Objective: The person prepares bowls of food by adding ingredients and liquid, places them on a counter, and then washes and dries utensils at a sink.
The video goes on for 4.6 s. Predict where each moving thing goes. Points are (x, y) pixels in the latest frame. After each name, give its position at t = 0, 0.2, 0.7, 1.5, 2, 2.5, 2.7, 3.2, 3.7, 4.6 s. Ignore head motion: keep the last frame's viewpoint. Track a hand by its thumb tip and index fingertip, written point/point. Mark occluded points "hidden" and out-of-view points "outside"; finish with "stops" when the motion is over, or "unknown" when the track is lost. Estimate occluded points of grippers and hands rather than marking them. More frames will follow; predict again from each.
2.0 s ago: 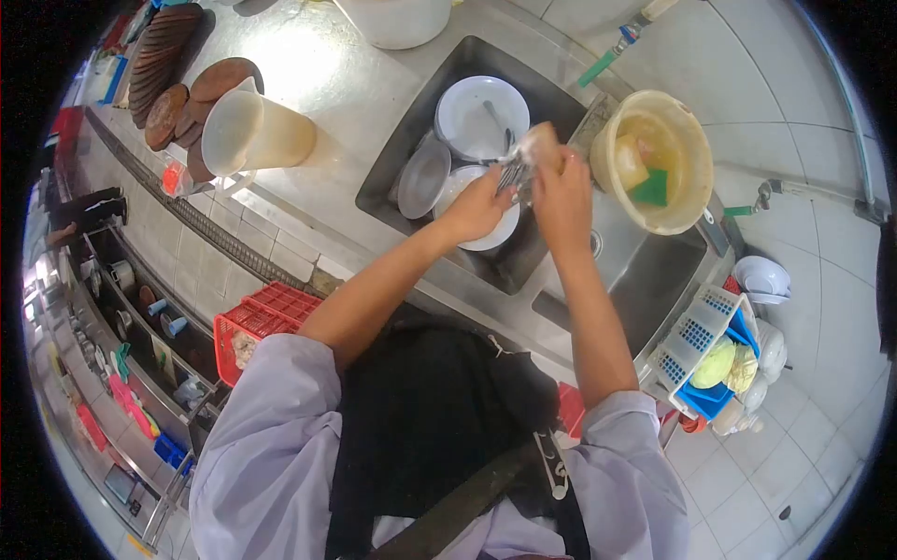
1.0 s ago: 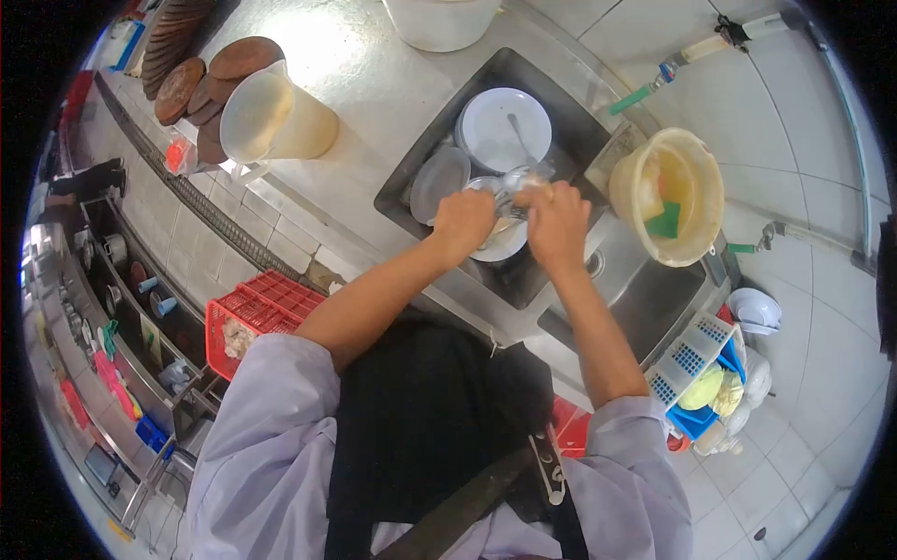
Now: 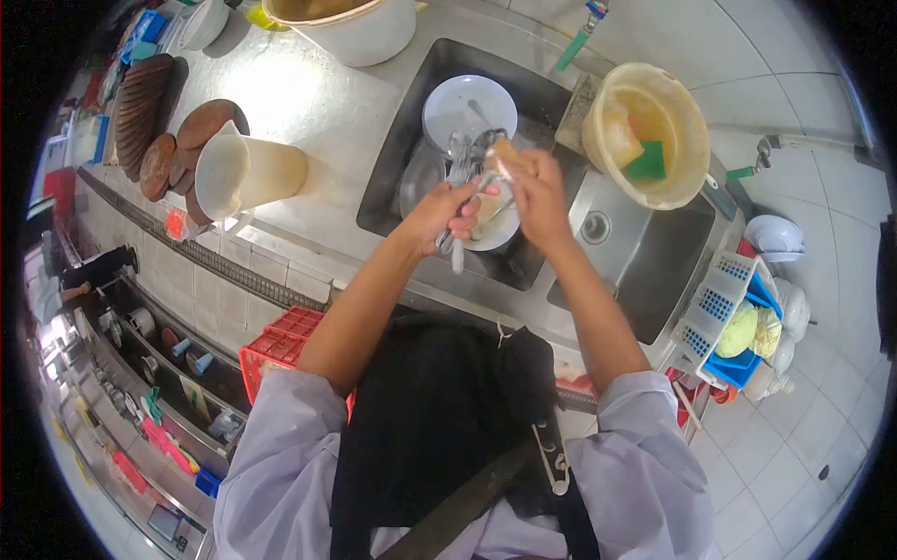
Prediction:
bunch of metal spoons and forks: (464, 182) (467, 184) (475, 165) (485, 187) (461, 148) (452, 135) (476, 125) (503, 144) (439, 144) (541, 87)
tan sponge: (505, 155) (495, 158) (494, 154) (526, 145) (482, 193) (564, 149) (499, 151) (529, 164) (557, 207) hidden
left hand: (478, 177)/(495, 190) (481, 176)/(491, 193) (493, 174)/(489, 181) (492, 178)/(497, 196) (481, 146)/(496, 158) (457, 116)/(480, 128) (501, 136)/(498, 130) (549, 174)/(549, 158) (456, 108)/(456, 128) (564, 99)/(543, 109)
right hand: (514, 177)/(502, 157) (517, 179)/(502, 158) (507, 176)/(503, 158) (524, 172)/(517, 156) (491, 215)/(498, 189) (555, 159)/(548, 139) (513, 155)/(488, 151) (538, 170)/(516, 185) (569, 211)/(558, 203) (585, 32)/(594, 31)

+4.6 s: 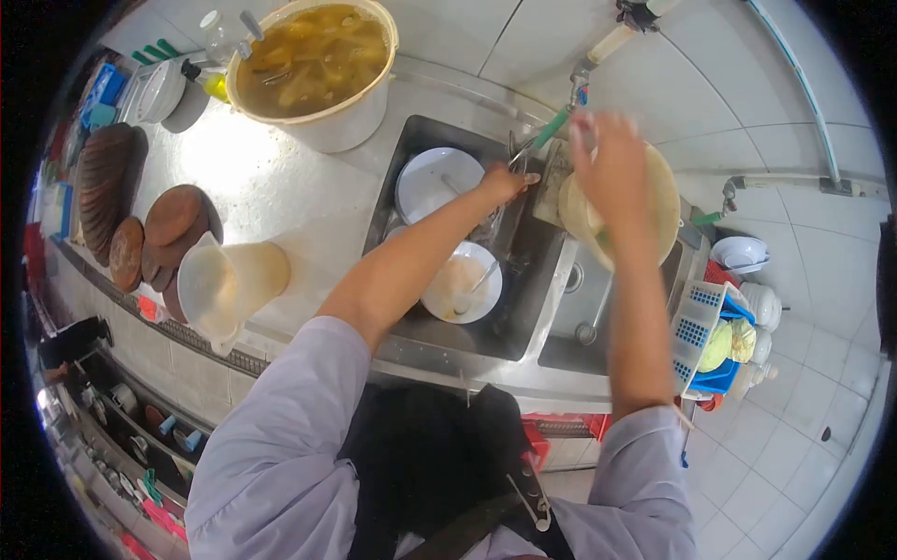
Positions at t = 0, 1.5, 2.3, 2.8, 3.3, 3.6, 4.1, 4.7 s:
bunch of metal spoons and forks: (517, 165) (513, 184) (498, 181) (508, 160) (514, 190) (489, 179) (486, 174) (497, 171)
left hand: (541, 176)/(520, 187) (532, 174)/(532, 177) (518, 164)/(501, 152) (510, 150)/(508, 129) (524, 178)/(505, 181) (510, 165)/(487, 157) (500, 148)/(496, 147) (509, 160)/(502, 145)
right hand: (576, 128)/(584, 123) (500, 204)/(506, 201) (486, 197)/(495, 201) (494, 172)/(499, 172) (496, 194)/(506, 193) (495, 176)/(501, 182) (484, 178)/(486, 169) (484, 176)/(495, 170)

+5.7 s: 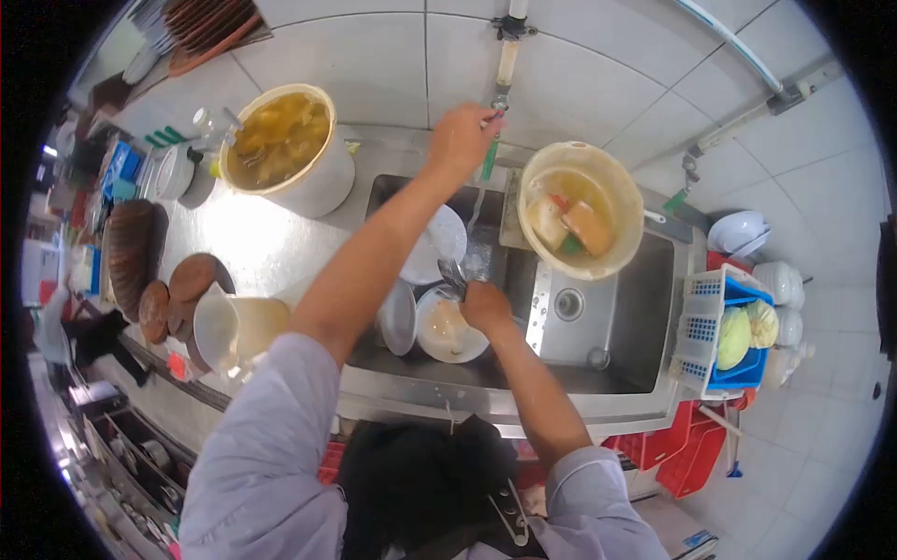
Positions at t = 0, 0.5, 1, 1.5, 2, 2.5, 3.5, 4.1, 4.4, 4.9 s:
bunch of metal spoons and forks: (457, 281) (515, 305) (413, 307) (157, 460) (117, 454) (97, 430) (58, 306) (66, 213) (88, 174) (125, 153)
red and blue tap handle: (492, 118) (481, 127) (467, 140) (467, 140) hidden hidden hidden hidden hidden hidden
left hand: (506, 115)/(492, 111) (464, 160)/(455, 158) (295, 489)/(289, 484) (252, 538)/(251, 535) (156, 492)/(156, 476) (99, 440)/(95, 432) (52, 313)/(56, 301) (59, 212)/(61, 206) (80, 185)/(84, 181) (125, 102)/(126, 95)
right hand: (466, 296)/(473, 291) (480, 318)/(491, 310) (373, 347)/(381, 345) (146, 475)/(152, 474) (112, 464)/(118, 467) (91, 447)/(94, 447) (53, 314)/(54, 311) (61, 219)/(62, 213) (80, 179)/(83, 177) (116, 155)/(119, 155)

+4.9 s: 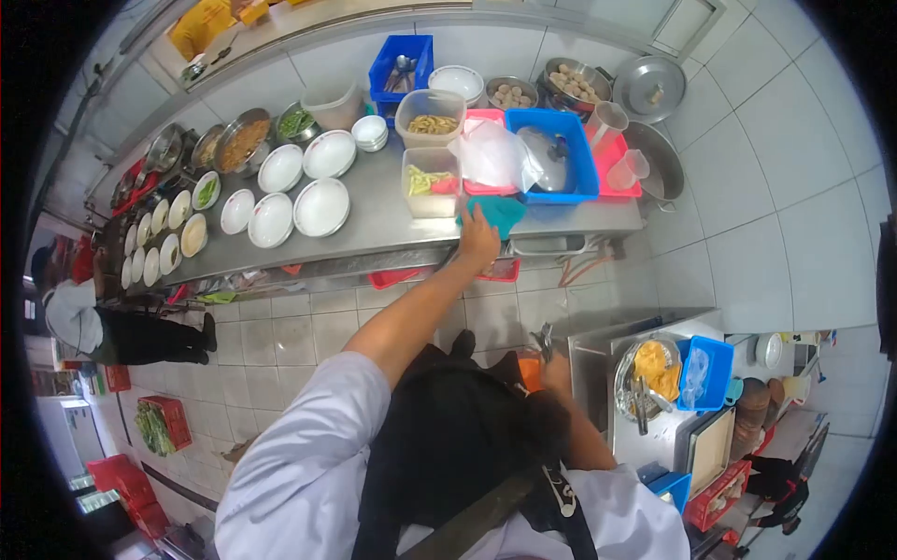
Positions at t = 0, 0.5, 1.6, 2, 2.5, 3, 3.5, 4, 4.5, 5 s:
bunch of metal spoons and forks: (545, 342) (593, 242) (501, 66) (527, 83) (527, 160) stops
teal cloth: (493, 214) (494, 225) (518, 190) (491, 196) (515, 218) (511, 189) (512, 210) (508, 201) (532, 155) (540, 139)
steel pot lid with black knob: (541, 158) (541, 158) (485, 89) (504, 96) stops
left hand: (494, 221)/(477, 199) (499, 214)/(490, 216) (522, 191)/(519, 190) (487, 173)/(491, 185) (509, 194)/(519, 202) (504, 164)/(514, 167) (508, 191)/(512, 191) (503, 177)/(512, 177) (538, 139)/(536, 137) (540, 120)/(543, 118)
right hand: (540, 353)/(546, 351) (578, 244)/(582, 249) (499, 74)/(509, 70) (530, 95)/(538, 96) (526, 166)/(533, 169) (531, 164)/(538, 172) (532, 167)/(542, 154) (550, 154)/(549, 138) (571, 135)/(561, 138) (570, 141)/(562, 149)

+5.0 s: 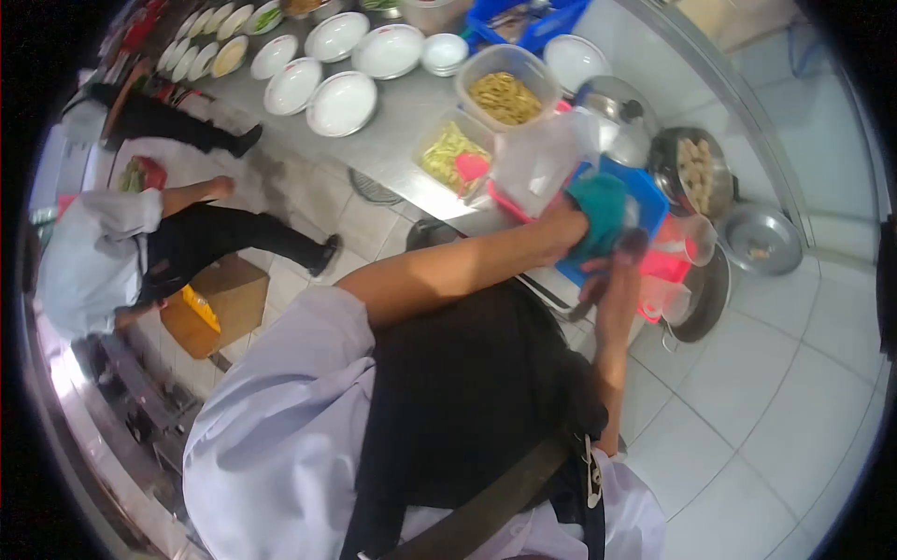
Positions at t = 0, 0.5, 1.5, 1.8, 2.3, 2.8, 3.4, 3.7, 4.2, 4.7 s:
teal cloth: (596, 214) (566, 183) (310, 196) (214, 225) (220, 239) (245, 124) (259, 119) (249, 142) (296, 134) (255, 88)
metal spoon: hidden hidden hidden hidden (242, 207) (295, 90) stops
metal spoon: hidden hidden hidden hidden hidden hidden (272, 168) (253, 184) (344, 109) (344, 109)
left hand: (611, 201)/(618, 200) (571, 169)/(580, 172) (317, 190)/(322, 183) (211, 216)/(225, 209) (217, 224)/(234, 221) (250, 102)/(261, 108) (253, 111)/(267, 113) (246, 138)/(254, 146) (306, 110)/(314, 129) (244, 81)/(262, 81)
right hand: (620, 252)/(606, 247) (613, 227)/(605, 227) (349, 235)/(345, 244) (242, 252)/(248, 264) (313, 230)/(319, 232) (325, 149)/(329, 151) (245, 125)/(248, 131) (289, 157)/(292, 162) (328, 157)/(331, 164) (256, 112)/(260, 124)

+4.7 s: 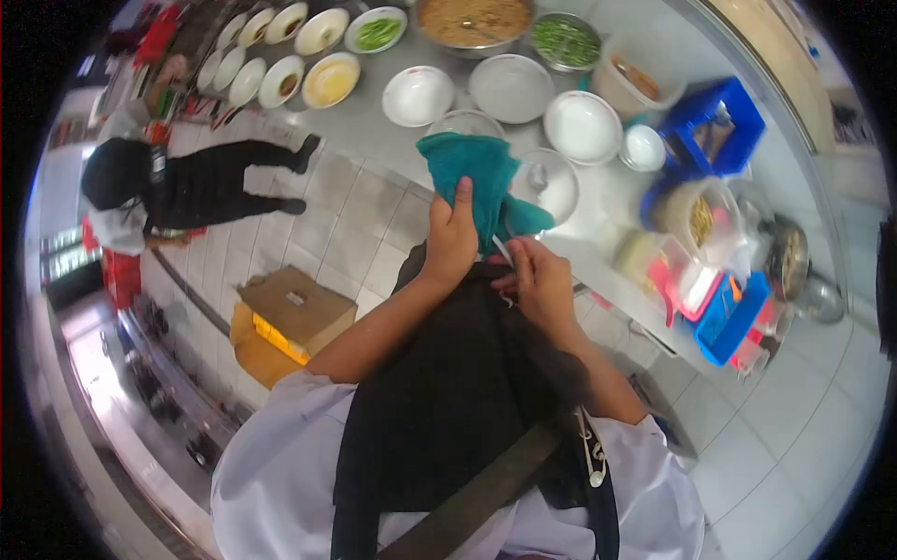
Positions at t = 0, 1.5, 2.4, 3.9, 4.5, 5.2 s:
teal cloth: (481, 185) (396, 104) (462, 125) (600, 348) (636, 290) (544, 197)
metal spoon: (502, 249) (384, 199) hidden (502, 97) stops
metal spoon: hidden hidden (407, 128) (417, 107) stops
metal spoon: hidden hidden hidden hidden (762, 361) (551, 271)
left hand: (465, 173)/(481, 170) (385, 102)/(398, 114) (481, 94)/(493, 120) (618, 340)/(621, 332) (622, 264)/(648, 253) (554, 158)/(572, 165)
right hand: (515, 240)/(505, 246) (361, 170)/(361, 180) (565, 352)/(556, 346) (733, 273)/(731, 276) (802, 350)/(800, 336) (553, 274)/(557, 254)

